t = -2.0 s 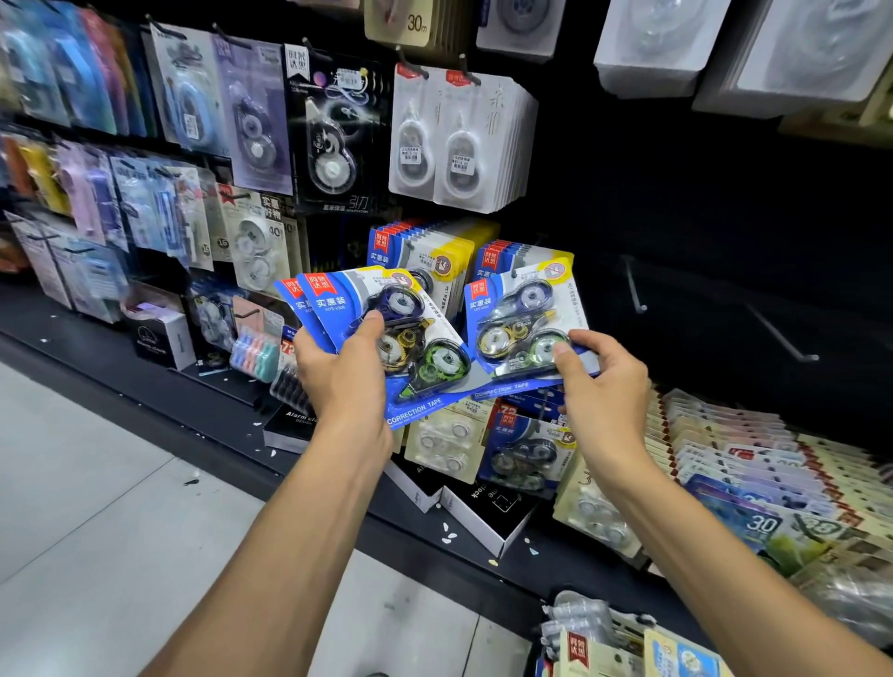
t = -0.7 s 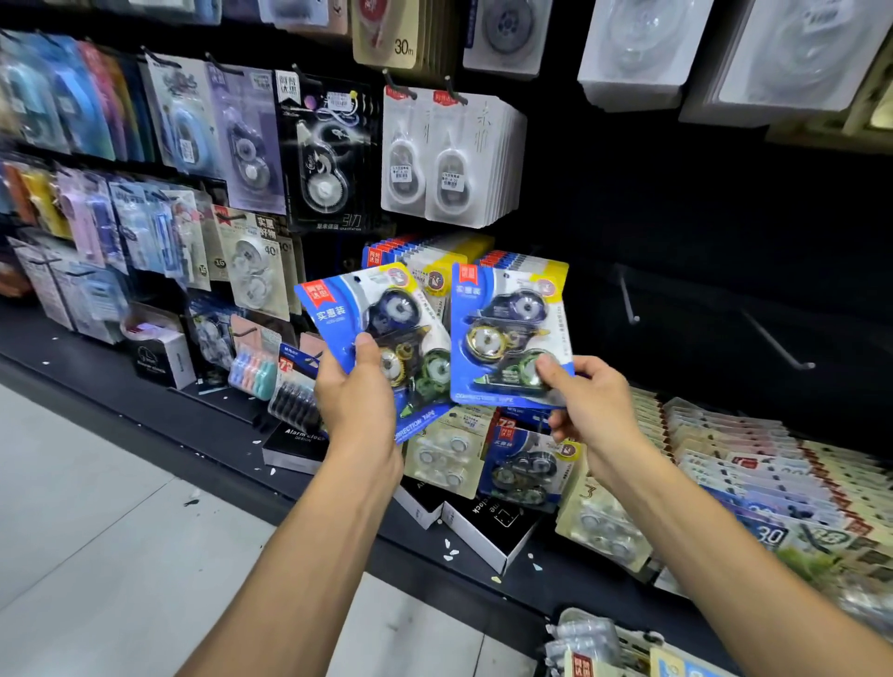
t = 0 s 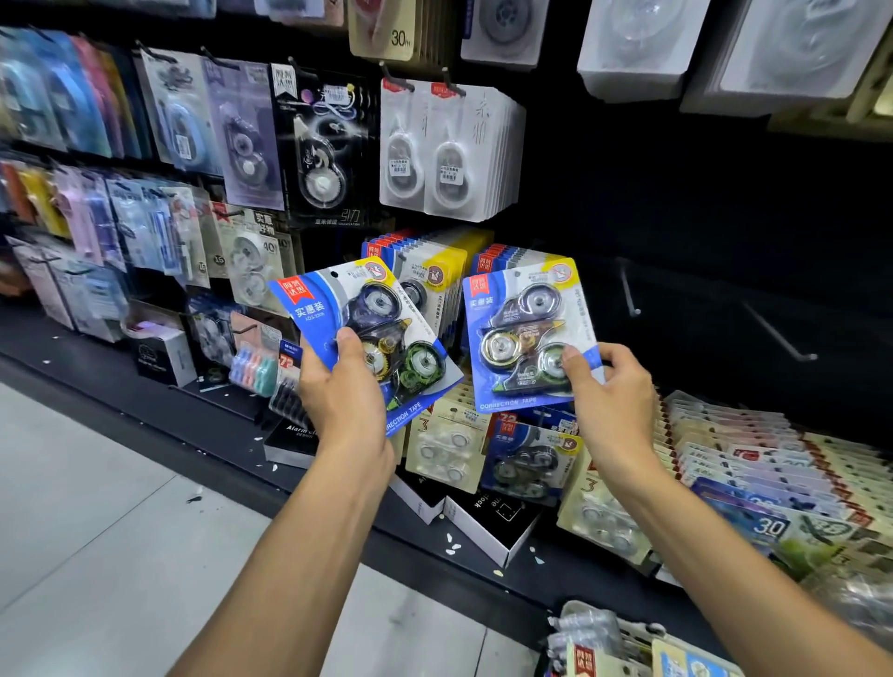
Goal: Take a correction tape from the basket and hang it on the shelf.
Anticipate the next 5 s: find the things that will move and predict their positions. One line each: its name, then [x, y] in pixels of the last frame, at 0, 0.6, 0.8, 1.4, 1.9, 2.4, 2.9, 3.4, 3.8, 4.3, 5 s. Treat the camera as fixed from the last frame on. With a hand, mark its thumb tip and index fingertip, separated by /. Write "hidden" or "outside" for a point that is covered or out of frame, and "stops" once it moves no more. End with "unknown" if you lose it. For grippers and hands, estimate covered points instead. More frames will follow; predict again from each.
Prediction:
blue correction tape pack: [530, 335] [522, 330] [514, 308] [523, 279] [523, 279] [523, 279] [523, 279] hidden hidden hidden hidden
blue correction tape pack: [370, 342] [376, 342] [377, 343] [419, 355] [519, 342] [531, 335] [521, 322] [528, 306] [528, 306] hidden hidden
left hand: [346, 331]/[344, 320] [348, 330]/[349, 319] [350, 332]/[352, 321] [388, 332]/[402, 327] [447, 399]/[397, 342] [469, 400]/[410, 331] [472, 393]/[415, 327] [508, 396]/[451, 330] [753, 475]/[677, 391] outside outside
right hand: [572, 345]/[575, 358] [540, 330]/[549, 331] [533, 345]/[531, 315] [517, 346]/[521, 341] [562, 359]/[565, 362] [571, 346]/[579, 358] [547, 342]/[541, 334] [540, 388]/[585, 357] [772, 565]/[845, 475] outside outside

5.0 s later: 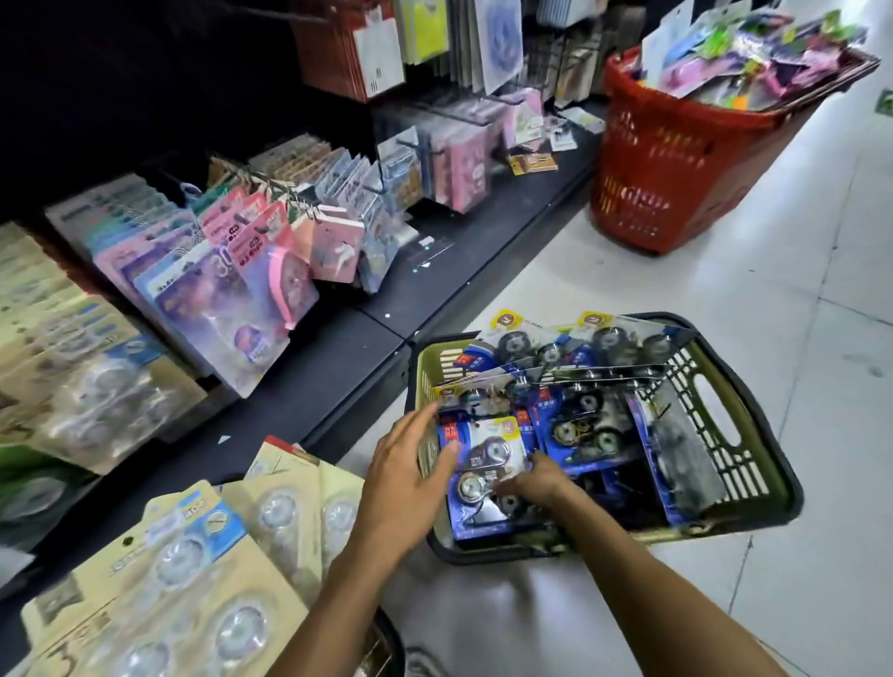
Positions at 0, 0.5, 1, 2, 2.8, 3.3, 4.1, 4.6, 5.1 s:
blue correction tape pack: [486, 472] [497, 426] [496, 454] [431, 429] [383, 435] [393, 432] [394, 439] [386, 440] [410, 445]
blue correction tape pack: hidden hidden hidden [508, 454] [465, 471] [424, 462] hidden hidden hidden
blue correction tape pack: hidden hidden hidden hidden [589, 431] [513, 455] [470, 458] [461, 462] [455, 452]
blue correction tape pack: hidden hidden hidden hidden hidden [624, 433] [580, 428] [564, 424] [568, 449]
left hand: [453, 442]/[440, 397] [466, 443]/[444, 365] [498, 465]/[471, 423] [519, 460]/[499, 451] [467, 458]/[450, 443] [468, 450]/[445, 441] [473, 465]/[439, 442] [468, 469]/[428, 448] [493, 465]/[458, 441]
right hand: [490, 496]/[512, 474] [529, 458]/[536, 444] [547, 457]/[530, 456] [517, 549]/[503, 502] [638, 397]/[643, 371] [540, 502]/[536, 464] [602, 443]/[644, 445] [586, 455]/[582, 451] [620, 480]/[609, 475]

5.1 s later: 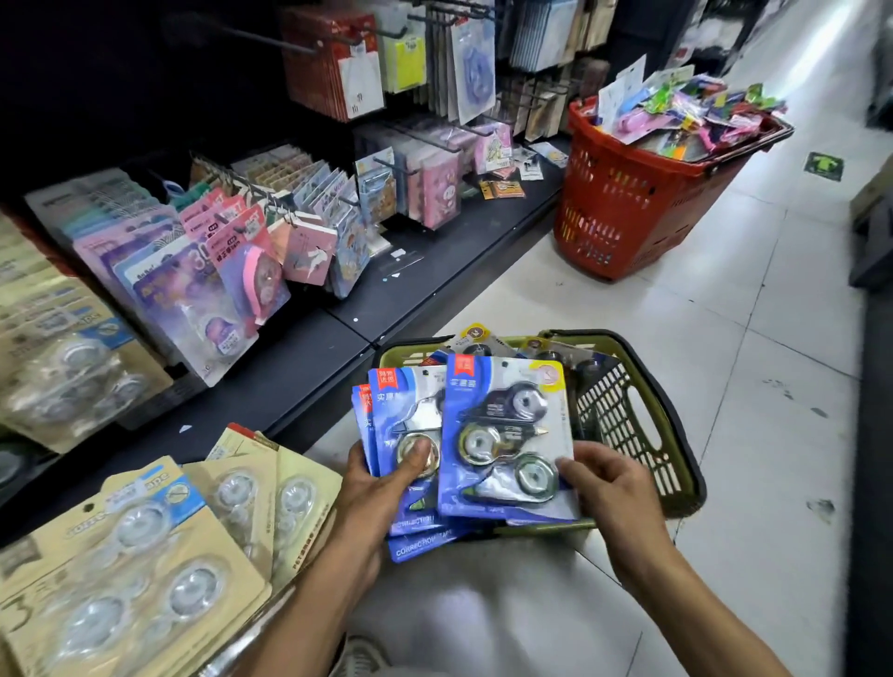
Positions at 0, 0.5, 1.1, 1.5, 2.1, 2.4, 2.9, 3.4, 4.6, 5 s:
blue correction tape pack: [364, 426] [276, 379] [213, 396] [94, 573] hidden hidden hidden hidden hidden hidden
blue correction tape pack: [505, 438] [370, 400] [297, 402] [34, 434] hidden hidden hidden hidden hidden hidden
blue correction tape pack: hidden [464, 389] [458, 377] [339, 324] hidden hidden hidden hidden hidden hidden
left hand: [435, 445]/[410, 429] [342, 403]/[323, 390] [274, 402]/[269, 391] [3, 438]/[31, 419] unknown
right hand: [547, 465]/[537, 460] [479, 428]/[482, 395] [492, 408]/[490, 404] [386, 376]/[368, 353] unknown

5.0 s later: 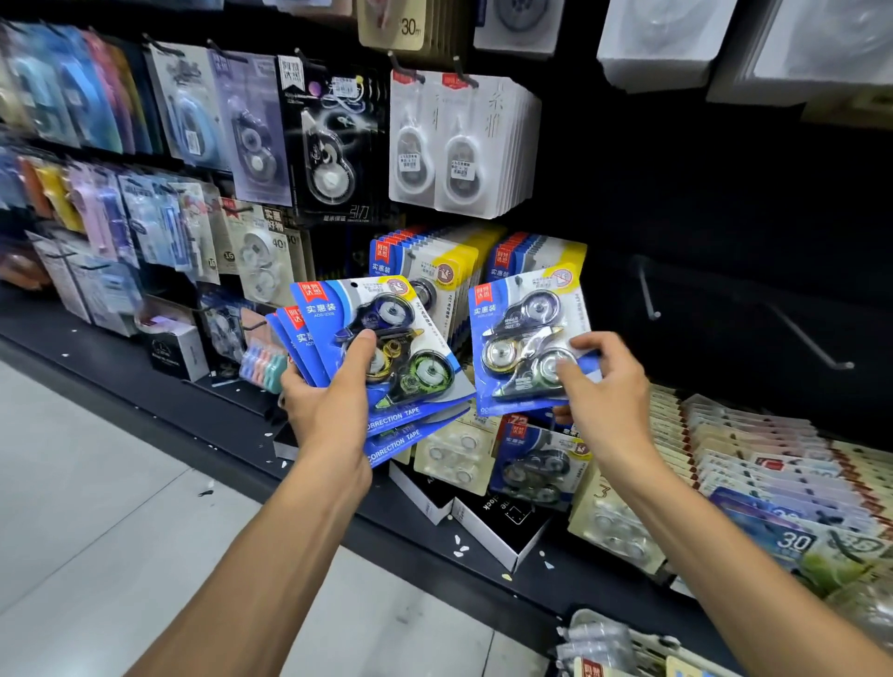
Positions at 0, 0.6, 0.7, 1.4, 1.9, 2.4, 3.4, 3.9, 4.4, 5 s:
blue correction tape pack: [290, 346] [349, 337] [361, 332] hidden hidden hidden hidden hidden hidden hidden
blue correction tape pack: hidden hidden hidden hidden hidden hidden [386, 355] [387, 352] [385, 349] [315, 351]
blue correction tape pack: hidden hidden hidden [373, 362] [398, 360] [440, 369] [536, 348] [535, 335] [531, 307] [518, 306]
blue correction tape pack: [384, 349] [463, 341] [488, 339] [557, 332] [539, 300] [556, 250] [556, 250] [556, 250] hidden hidden
blue correction tape pack: [532, 339] [539, 290] [539, 290] [539, 290] hidden hidden hidden hidden hidden hidden
left hand: [373, 326]/[334, 340] [428, 334]/[396, 345] [444, 331]/[412, 342] [364, 319]/[327, 343] [389, 323]/[362, 339] [431, 331]/[408, 339] [349, 331]/[338, 340] [353, 331]/[345, 341] [352, 333]/[344, 339] [302, 340]/[289, 348]
right hand: [554, 356]/[566, 343] [546, 344]/[545, 333] [525, 331]/[517, 338] [561, 345]/[584, 345] [541, 340]/[536, 319] [502, 361]/[505, 355] [562, 360]/[574, 343] [553, 350]/[563, 330] [544, 363]/[556, 333] [433, 349]/[408, 308]

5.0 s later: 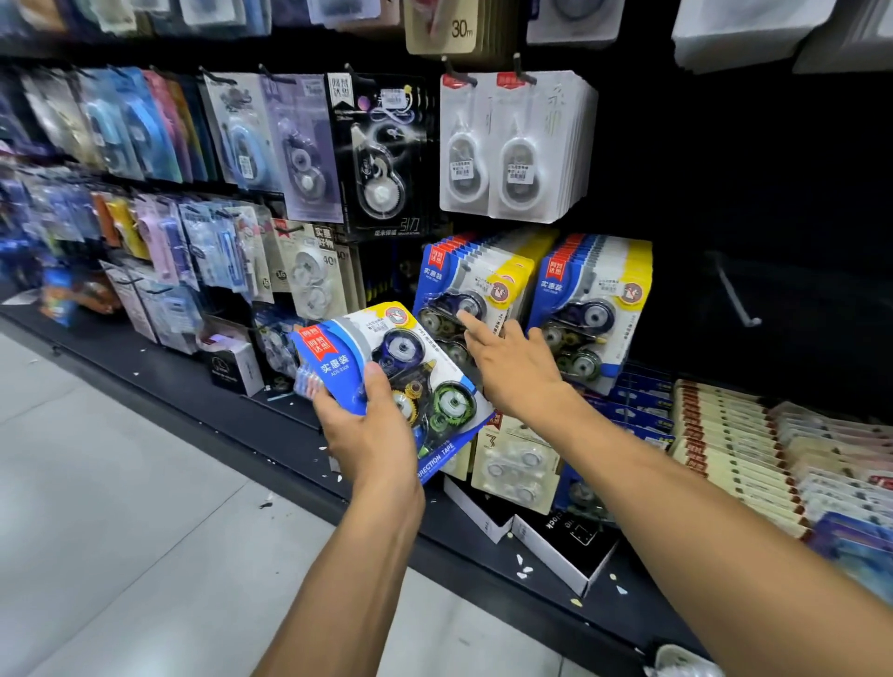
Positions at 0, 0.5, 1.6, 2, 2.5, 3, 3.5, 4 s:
blue correction tape pack: hidden [380, 344] [500, 368] [592, 353] [599, 359] [587, 332] [587, 332] hidden
blue correction tape pack: [395, 388] [480, 400] [651, 282] [651, 282] [651, 282] hidden hidden hidden
left hand: [364, 364]/[350, 371] [435, 357]/[425, 367] [459, 362]/[476, 356] [526, 405]/[468, 357] [565, 404]/[482, 339] [605, 415]/[525, 336] outside unknown
right hand: [493, 364]/[464, 322] [486, 402]/[496, 373] [582, 365]/[587, 343] [614, 372]/[633, 364] [621, 373]/[634, 367] [631, 420]/[707, 366] outside outside

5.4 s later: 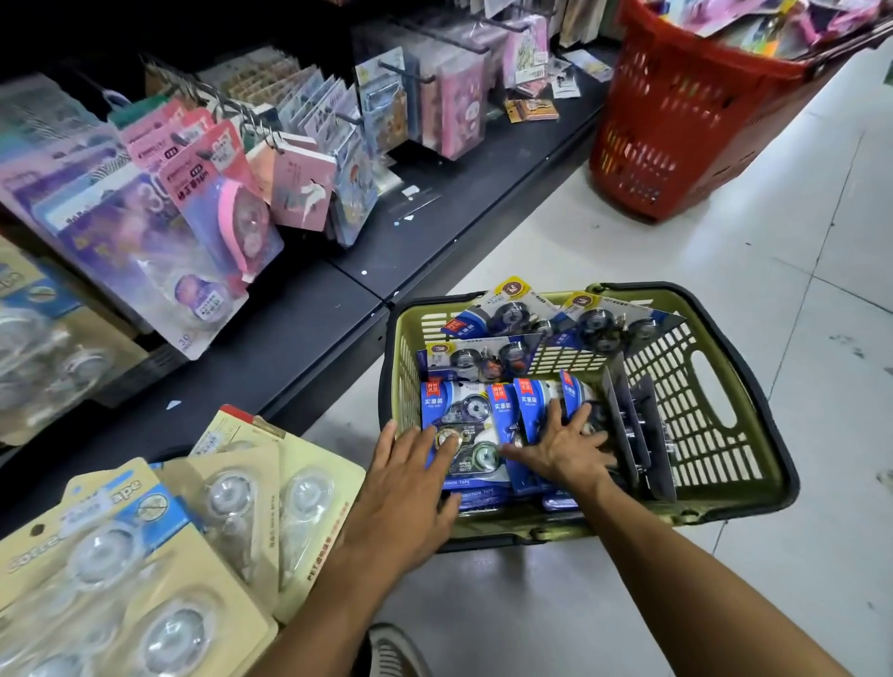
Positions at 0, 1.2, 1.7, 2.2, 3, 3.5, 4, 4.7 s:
bunch of blue correction tape packs: [547, 426] [547, 426] [558, 414] [539, 426] [519, 458] [478, 458] [125, 501] hidden
pair of gray-backed correction tape packs: [639, 430] [639, 430] [639, 430] [639, 430] [641, 406] [661, 415] [275, 294] hidden
left hand: [464, 480]/[456, 418] [476, 478]/[462, 407] [476, 483]/[458, 413] [580, 405]/[544, 414] [495, 430]/[444, 401] [472, 427]/[420, 393] [250, 398]/[172, 362] unknown
right hand: [501, 454]/[558, 398] [493, 483]/[537, 396] [569, 420]/[576, 387] [513, 519]/[549, 410] [647, 436]/[667, 424] [677, 429]/[708, 426] [229, 445]/[298, 257] unknown

